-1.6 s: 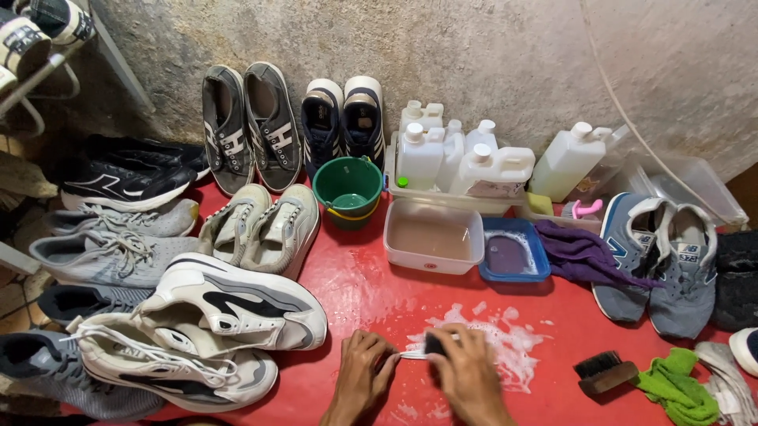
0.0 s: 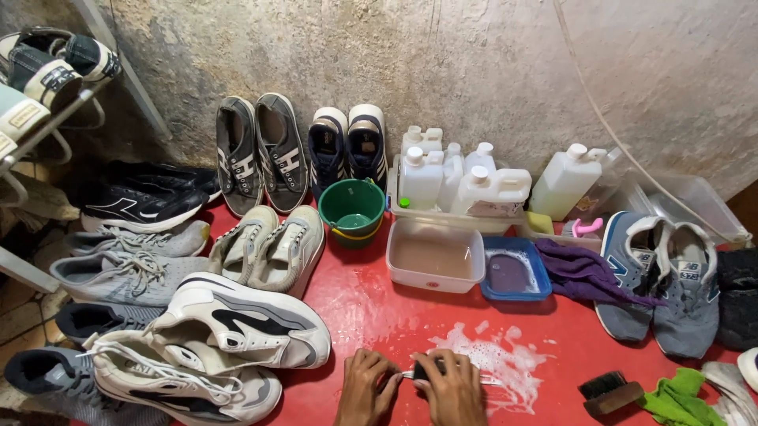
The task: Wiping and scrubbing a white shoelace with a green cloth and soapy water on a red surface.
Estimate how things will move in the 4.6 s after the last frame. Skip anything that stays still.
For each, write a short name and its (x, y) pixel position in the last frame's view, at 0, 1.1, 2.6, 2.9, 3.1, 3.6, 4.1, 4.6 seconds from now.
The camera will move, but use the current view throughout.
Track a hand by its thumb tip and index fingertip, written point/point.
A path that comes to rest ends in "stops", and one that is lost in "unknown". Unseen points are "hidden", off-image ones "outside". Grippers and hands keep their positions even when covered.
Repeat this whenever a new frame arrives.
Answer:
white shoelace: (409, 375) (405, 374) (532, 364) (464, 384) (453, 383) (447, 387) (445, 388) (434, 393)
black scrub brush: (426, 368) (544, 369) stops
left hand: (401, 374)/(398, 376) (470, 382)/(464, 373) (511, 360)/(526, 359) (407, 397)/(399, 399) (380, 408)/(381, 407) (377, 415)/(377, 409) outside/(371, 400) (401, 417)/(393, 415)
right hand: (419, 383)/(419, 355) (550, 413)/(549, 397) unknown

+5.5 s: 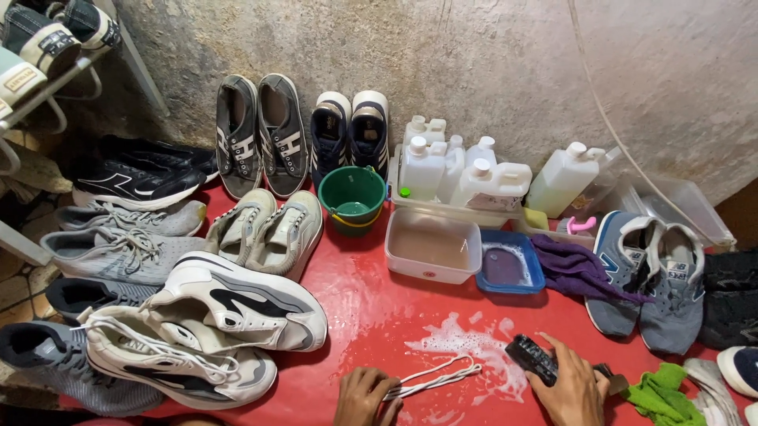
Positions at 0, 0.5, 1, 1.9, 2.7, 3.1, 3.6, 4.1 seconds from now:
white shoelace: (436, 376) (424, 380) (452, 362) (464, 369) (420, 357) (442, 337) (400, 356) (419, 355)
black scrub brush: (533, 360) (466, 369) (407, 378) (418, 384) (469, 354) (408, 359) (431, 348) (471, 340)
left hand: (400, 399)/(397, 382) (395, 400)/(393, 384) (385, 396)/(387, 389) (383, 392)/(378, 398) (378, 379)/(376, 381) (377, 369)/(371, 373) stops
right hand: (529, 373)/(543, 335) (470, 390)/(456, 355) (423, 406)/(402, 370) (400, 383)/(400, 370) (448, 358)/(454, 343) (391, 370)/(396, 353) (411, 347)/(415, 334) (453, 339)/(461, 326)

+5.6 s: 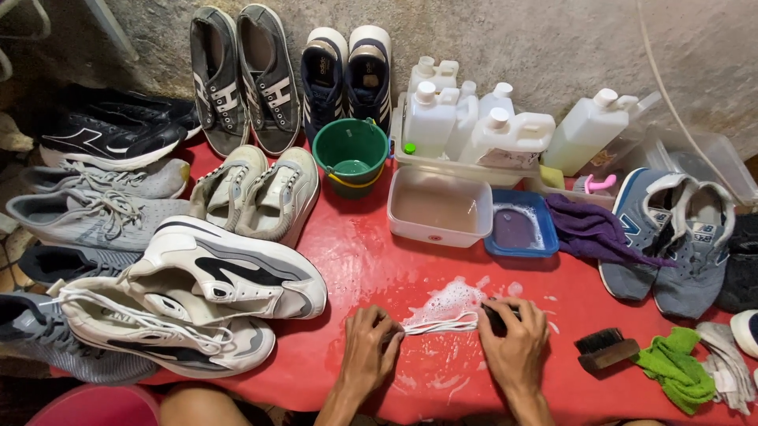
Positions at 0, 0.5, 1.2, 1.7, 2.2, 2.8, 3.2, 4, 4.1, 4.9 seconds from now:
white shoelace: (438, 325) (433, 327) (436, 328) (433, 327) (425, 322) (409, 328) (412, 327) (402, 329) (420, 329) (438, 325)
black scrub brush: (499, 317) (485, 326) (495, 329) (479, 334) (463, 330) (435, 329) (442, 324) (422, 330) (455, 330) (495, 328)
right hand: (477, 316)/(486, 303) (465, 326)/(472, 311) (476, 327)/(480, 314) (458, 335)/(467, 320) (442, 331)/(447, 317) (418, 332)/(421, 318) (424, 321)/(430, 307) (402, 334)/(409, 320) (437, 332)/(440, 317) (474, 329)/(477, 317)

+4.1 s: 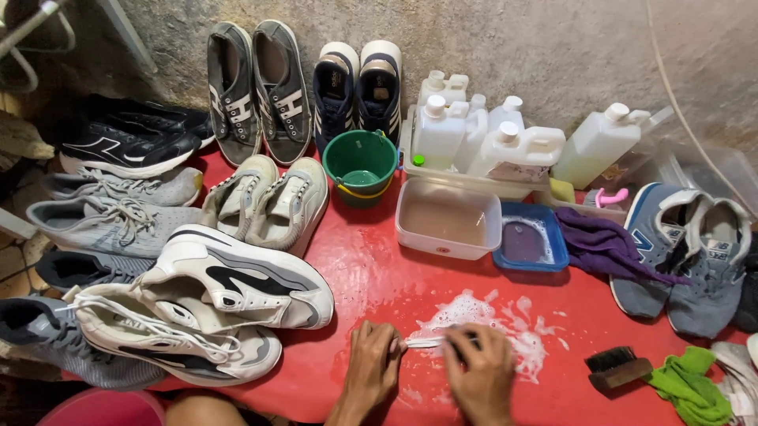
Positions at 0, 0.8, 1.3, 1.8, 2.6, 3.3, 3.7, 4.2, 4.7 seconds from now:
white shoelace: (426, 342) (445, 339) (435, 341) (479, 340) (435, 342) (439, 335) (414, 340) (434, 337) (443, 337)
black scrub brush: (462, 344) (503, 344) (480, 340) (425, 347) (482, 346) (490, 340) (434, 342) (481, 332) (497, 331)
right hand: (443, 346)/(447, 330) (482, 344)/(485, 332) (461, 340)/(467, 326) (403, 350)/(411, 334) (458, 349)/(466, 334) (470, 340)/(476, 326) (415, 341)/(419, 327) (460, 330)/(466, 316) (479, 329)/(486, 316)

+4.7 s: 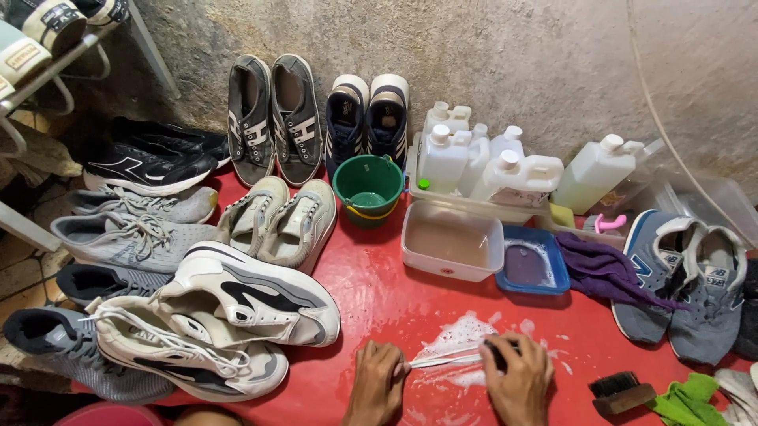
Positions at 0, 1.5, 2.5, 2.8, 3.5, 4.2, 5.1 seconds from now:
white shoelace: (447, 357) (432, 364) (439, 367) (429, 368) (425, 368) (419, 366) (416, 367)
black scrub brush: (500, 353) (477, 368) (492, 378) (466, 379) (471, 375) (452, 376) (453, 388)
right hand: (482, 351)/(488, 338) (452, 356)/(459, 344) (469, 378)/(469, 367) (443, 373)/(446, 361) (438, 361)/(446, 353) (427, 366)/(433, 357) (421, 376)/(427, 366)

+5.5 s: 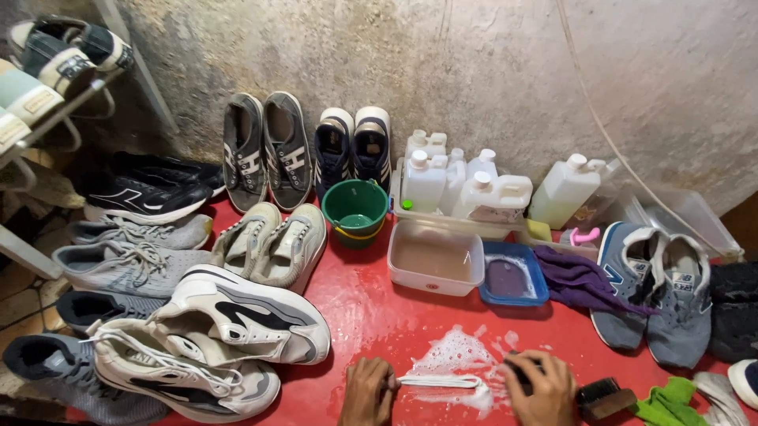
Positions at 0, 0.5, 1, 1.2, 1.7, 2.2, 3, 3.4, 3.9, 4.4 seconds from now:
white shoelace: (438, 381) (424, 379) (422, 385) (421, 386) (427, 392) (428, 394) (425, 336) (418, 381) (430, 380) (461, 376)
black scrub brush: (522, 372) (563, 383) (563, 383) (563, 383) (563, 383) (563, 383) (563, 383) (543, 372) (539, 367) (399, 374)
left hand: (384, 388)/(390, 386) (376, 394)/(376, 384) (366, 397)/(368, 388) (368, 395)/(366, 391) (364, 411)/(380, 400) (365, 405)/(368, 399) (363, 356)/(370, 345) (369, 405)/(368, 391) (389, 399)/(389, 389) (380, 395)/(375, 386)
right hand: (501, 372)/(509, 356) (463, 395)/(460, 370) (476, 403)/(460, 385) (472, 398)/(460, 381) (473, 392)/(467, 386) (480, 399)/(473, 393) (482, 345)/(477, 334) (519, 371)/(540, 342) (515, 377)/(542, 344) (381, 393)/(391, 372)

